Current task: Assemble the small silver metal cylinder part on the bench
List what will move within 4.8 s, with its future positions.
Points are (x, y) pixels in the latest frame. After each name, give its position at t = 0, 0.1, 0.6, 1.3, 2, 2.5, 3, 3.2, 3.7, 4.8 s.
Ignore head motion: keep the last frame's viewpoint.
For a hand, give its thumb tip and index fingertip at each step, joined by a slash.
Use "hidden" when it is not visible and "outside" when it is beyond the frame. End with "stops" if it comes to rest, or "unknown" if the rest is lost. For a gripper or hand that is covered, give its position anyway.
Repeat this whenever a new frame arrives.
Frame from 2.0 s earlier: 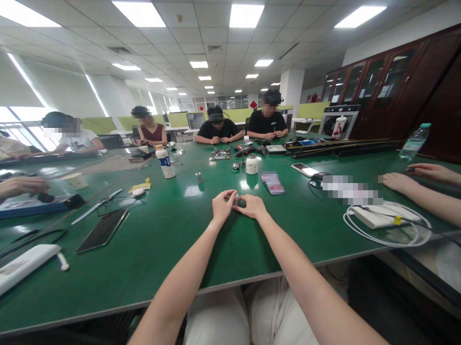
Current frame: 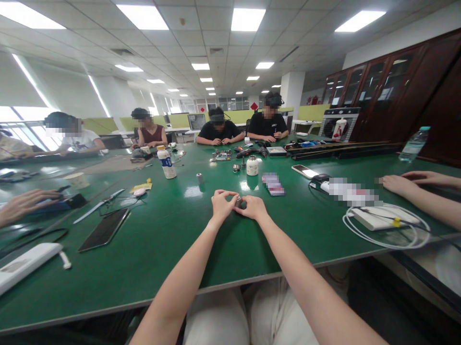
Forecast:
left hand: (237, 196)/(237, 195) (237, 196)/(238, 194) (227, 195)/(225, 195) (235, 194)/(233, 191) stops

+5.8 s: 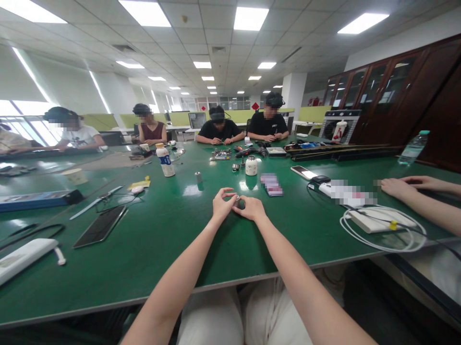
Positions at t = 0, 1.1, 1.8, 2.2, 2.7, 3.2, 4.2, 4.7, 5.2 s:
left hand: (237, 197)/(233, 191) (233, 198)/(234, 192) (237, 197)/(238, 194) (238, 199)/(239, 196) (237, 198)/(238, 196) (237, 197)/(238, 194) (238, 198)/(240, 198) (235, 195)/(235, 195) (233, 196)/(234, 195)

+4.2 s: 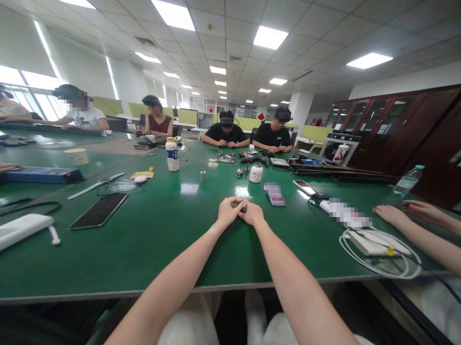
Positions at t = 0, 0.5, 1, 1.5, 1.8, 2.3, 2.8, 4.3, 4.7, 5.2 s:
left hand: (243, 201)/(244, 201) (239, 198)/(240, 198) (237, 198)/(238, 197) (236, 198)/(237, 197) (237, 197)/(237, 198) (237, 198)/(238, 198) (233, 195)/(233, 196) (237, 196)/(237, 196) stops
right hand: (237, 209)/(242, 204) (233, 203)/(236, 203) (229, 209)/(233, 203) (232, 211)/(239, 205) (229, 210)/(238, 205) (229, 209)/(238, 208) (228, 211)/(241, 211) (228, 209)/(240, 206) (230, 211)/(241, 210) (230, 213)/(240, 209)

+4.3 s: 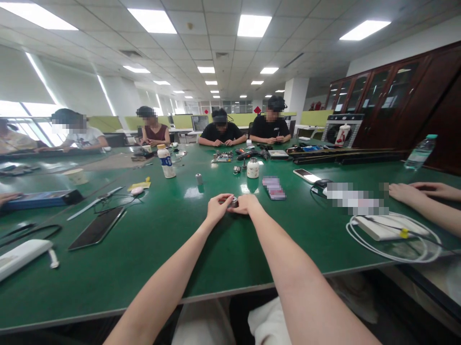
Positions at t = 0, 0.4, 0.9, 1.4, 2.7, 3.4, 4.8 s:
left hand: (233, 196)/(233, 196) (234, 197)/(234, 197) (231, 196)/(235, 197) (233, 196)/(234, 196) (233, 198)/(234, 198) (238, 206)/(234, 197) (238, 209)/(233, 203)
right hand: (226, 211)/(239, 206) (228, 213)/(240, 210) (228, 215)/(239, 210) (228, 214)/(239, 210) (235, 210)/(240, 209) (247, 175)/(248, 173) (241, 205)/(242, 197)

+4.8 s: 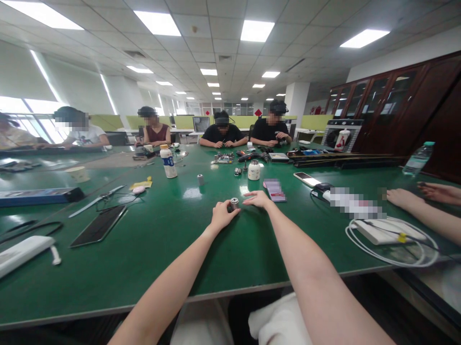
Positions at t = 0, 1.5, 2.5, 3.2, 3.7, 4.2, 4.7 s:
right hand: (242, 206)/(243, 198) (233, 194)/(233, 186) (229, 198)/(233, 197) (232, 199)/(236, 200) (238, 195)/(242, 194) (241, 207)/(244, 207) (242, 208)/(241, 206)

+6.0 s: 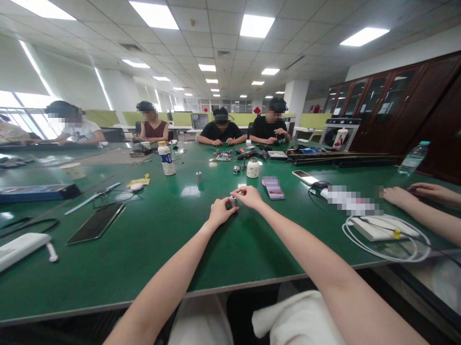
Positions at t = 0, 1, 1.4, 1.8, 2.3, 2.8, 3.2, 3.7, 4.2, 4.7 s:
right hand: (232, 194)/(233, 195) (231, 197)/(233, 197) (241, 200)/(242, 199) (241, 205)/(242, 203) (233, 197)/(233, 195) (233, 192)/(238, 195) (233, 195)/(236, 196) (232, 200)/(237, 199) (235, 203)/(237, 204) (231, 195)/(235, 197)

